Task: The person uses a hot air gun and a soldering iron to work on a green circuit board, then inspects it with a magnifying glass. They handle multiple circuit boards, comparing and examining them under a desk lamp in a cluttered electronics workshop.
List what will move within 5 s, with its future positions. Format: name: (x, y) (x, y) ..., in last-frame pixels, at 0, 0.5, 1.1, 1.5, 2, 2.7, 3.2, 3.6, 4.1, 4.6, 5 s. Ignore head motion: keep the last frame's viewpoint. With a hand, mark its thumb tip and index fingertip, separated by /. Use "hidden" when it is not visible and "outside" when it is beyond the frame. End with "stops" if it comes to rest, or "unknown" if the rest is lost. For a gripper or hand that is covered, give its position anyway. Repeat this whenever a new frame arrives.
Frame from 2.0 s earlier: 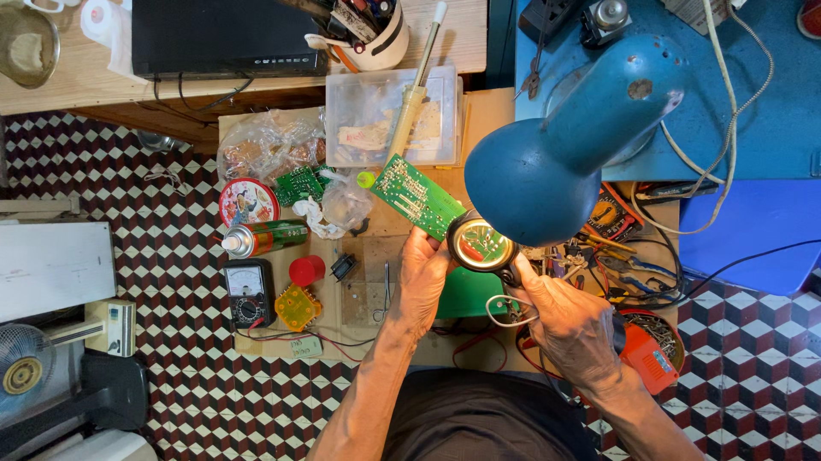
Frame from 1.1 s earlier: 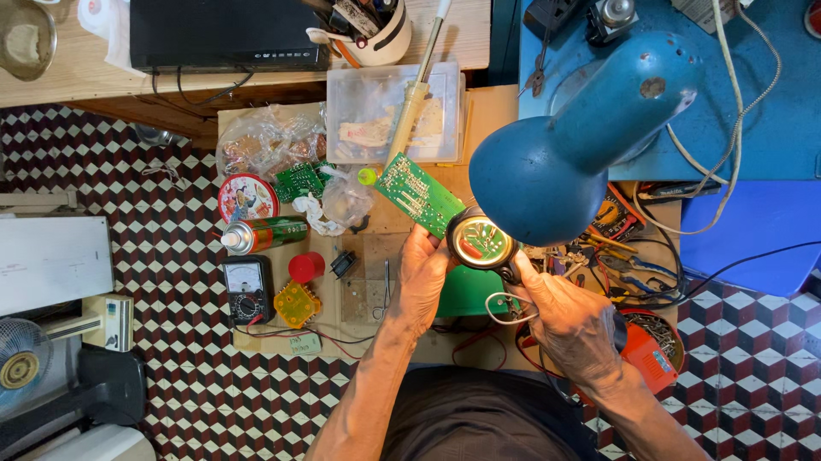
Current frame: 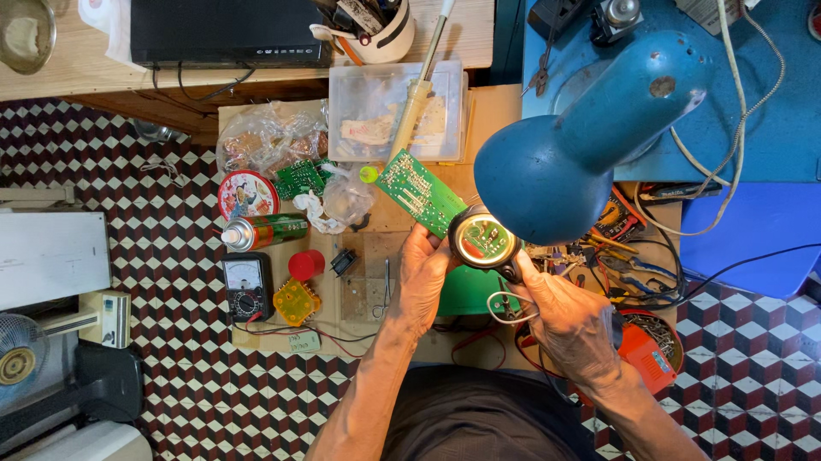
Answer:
long green circuit board: (436, 204) (436, 206) (437, 205) (436, 204) (437, 209) (433, 210) (455, 240) (442, 257) (459, 256) (454, 274) (482, 279)
magnifying glass with clip stand: (485, 238) (483, 239) (483, 239) (485, 239) (485, 241) (481, 253) outside outside outside hidden hidden
left hand: (459, 234)/(460, 217) (460, 232)/(460, 217) (458, 228)/(460, 217) (461, 229)/(459, 215) (461, 228)/(462, 217) (453, 232)/(455, 227) (468, 252)/(459, 220) (461, 251)/(455, 233) (468, 259)/(467, 242) (476, 275)/(476, 266) (471, 318)/(471, 288)
right hand: (515, 292)/(516, 249) (519, 291)/(517, 252) (513, 292)/(516, 250) (516, 291)/(520, 249) (514, 295)/(520, 252) (521, 311)/(510, 268) outside outside outside (742, 202)/(787, 177) (623, 301)/(648, 284)

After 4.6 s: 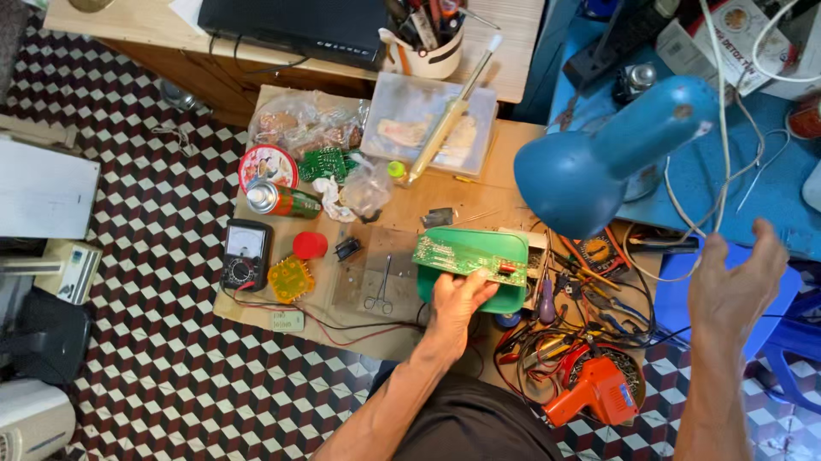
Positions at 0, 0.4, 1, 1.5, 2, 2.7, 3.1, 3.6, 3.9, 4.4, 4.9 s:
long green circuit board: (470, 260) (504, 266) stops
clear plastic bag of circuit boards: (305, 125) (305, 125) (305, 125) (305, 125) (305, 125) (305, 125) (307, 113) (300, 99) (288, 93) (297, 103) (306, 116)
left hand: (482, 270)/(481, 264) (475, 305)/(471, 283) (396, 276)/(403, 313) (316, 242)/(314, 225) (325, 170)/(333, 157) (344, 186)/(342, 175) (333, 157)/(333, 145) (327, 135)/(327, 130) (313, 122)/(320, 125) (291, 137)/(292, 142) (325, 148)/(331, 139)
right hand: (715, 251)/(752, 237) (611, 314)/(633, 303) (468, 348)/(483, 302) (413, 355)/(420, 299) (431, 360)/(444, 334) (390, 302)/(407, 283) (341, 192)/(349, 183) (351, 154)/(362, 129) (356, 136)/(358, 132) (328, 164)/(330, 158) (327, 184)/(331, 176)

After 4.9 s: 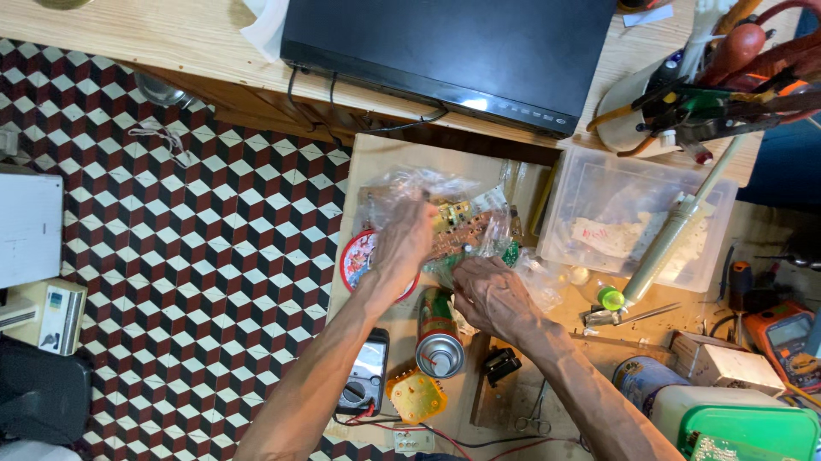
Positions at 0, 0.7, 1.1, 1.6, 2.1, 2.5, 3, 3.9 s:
small square yellow circuit board: (449, 213) (442, 209) (438, 203) (441, 210) (443, 217) (445, 222) (445, 223) (529, 288)
clear plastic bag of circuit boards: (439, 215) (444, 212) (444, 219) (445, 219) (444, 216) (442, 218) (443, 220) (445, 252)
left hand: (429, 224)/(434, 209) (433, 220)/(424, 203) (417, 200)/(408, 184) (416, 206)/(410, 190) (418, 212)/(415, 194) (418, 216)/(418, 199) (419, 216)/(420, 201) (436, 232)/(443, 217)
right hand: (460, 296)/(465, 287) (476, 271)/(474, 248) (478, 271)/(480, 249) (485, 272)/(486, 250) (493, 266)/(502, 226) (491, 266)/(501, 226) (492, 264)/(503, 222) (555, 306)/(543, 288)

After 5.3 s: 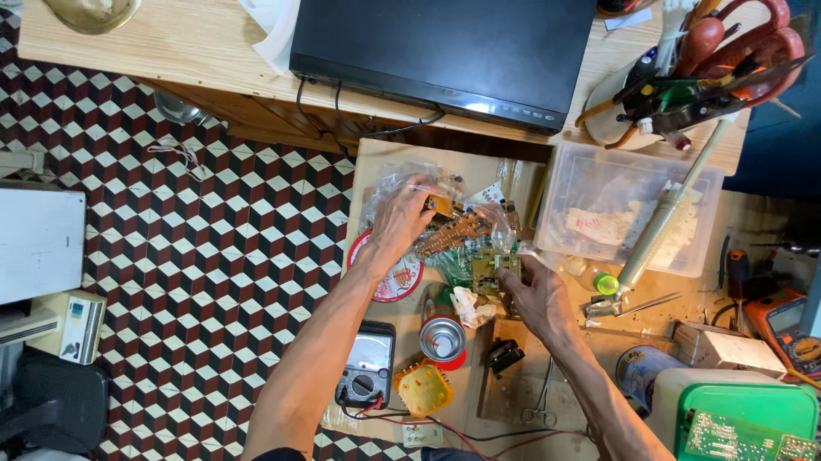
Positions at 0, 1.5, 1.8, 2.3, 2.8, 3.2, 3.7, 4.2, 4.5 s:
small square yellow circuit board: (496, 273) outside outside outside outside outside outside stops
stepped orange-brown circuit board: (440, 205) (624, 313) (714, 371) (736, 396) (694, 368) (709, 361) (779, 363) (798, 344) (795, 340)
clear plastic bag of circuit boards: (436, 215) (443, 196) stops
left hand: (433, 211)/(436, 183) (583, 326)/(579, 278) (677, 389)/(663, 346) (711, 423)/(688, 385) (674, 401)/(649, 368) (691, 398)/(658, 359) (759, 393)/(720, 354) (812, 398)/(772, 356) (813, 392)/(777, 356)
right hand: (501, 271)/(503, 274) (604, 438)/(590, 398) outside outside (800, 362)/(795, 326) (762, 376)/(742, 340) outside/(809, 356) (815, 353)/(784, 335) (808, 351)/(780, 335)

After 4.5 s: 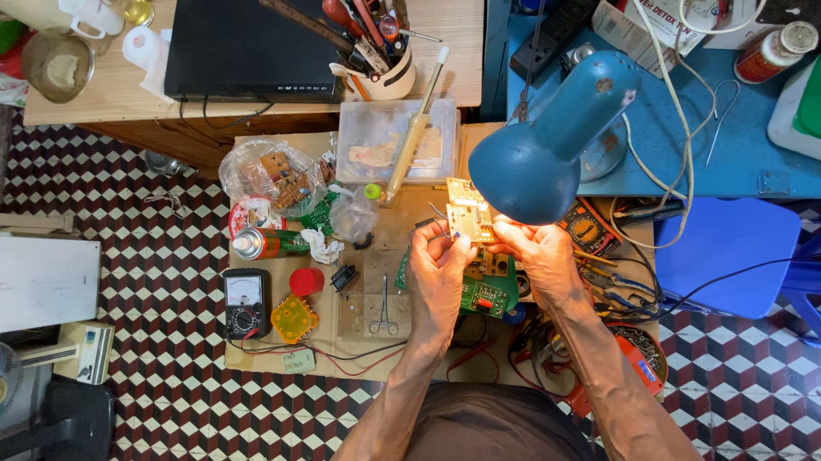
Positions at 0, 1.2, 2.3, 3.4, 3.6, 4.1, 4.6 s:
long green circuit board: (472, 293) (472, 293) (472, 293) (472, 293) (472, 293) (440, 264) (440, 262)
stepped orange-brown circuit board: (470, 213) (467, 212) (472, 270) (380, 259) (367, 280) (358, 300) (375, 311)
left hand: (462, 237)/(450, 224) (459, 241)/(445, 225) (464, 264)/(475, 243) (354, 272)/(374, 238) (356, 288)/(361, 260) (334, 295)/(348, 275) (358, 309)/(363, 299)
right hand: (501, 225)/(493, 223) (501, 222)/(493, 221) (516, 266)/(514, 249) (773, 223)/(764, 213) (779, 205)/(752, 208) (473, 299)/(482, 260) (470, 299)/(480, 266)

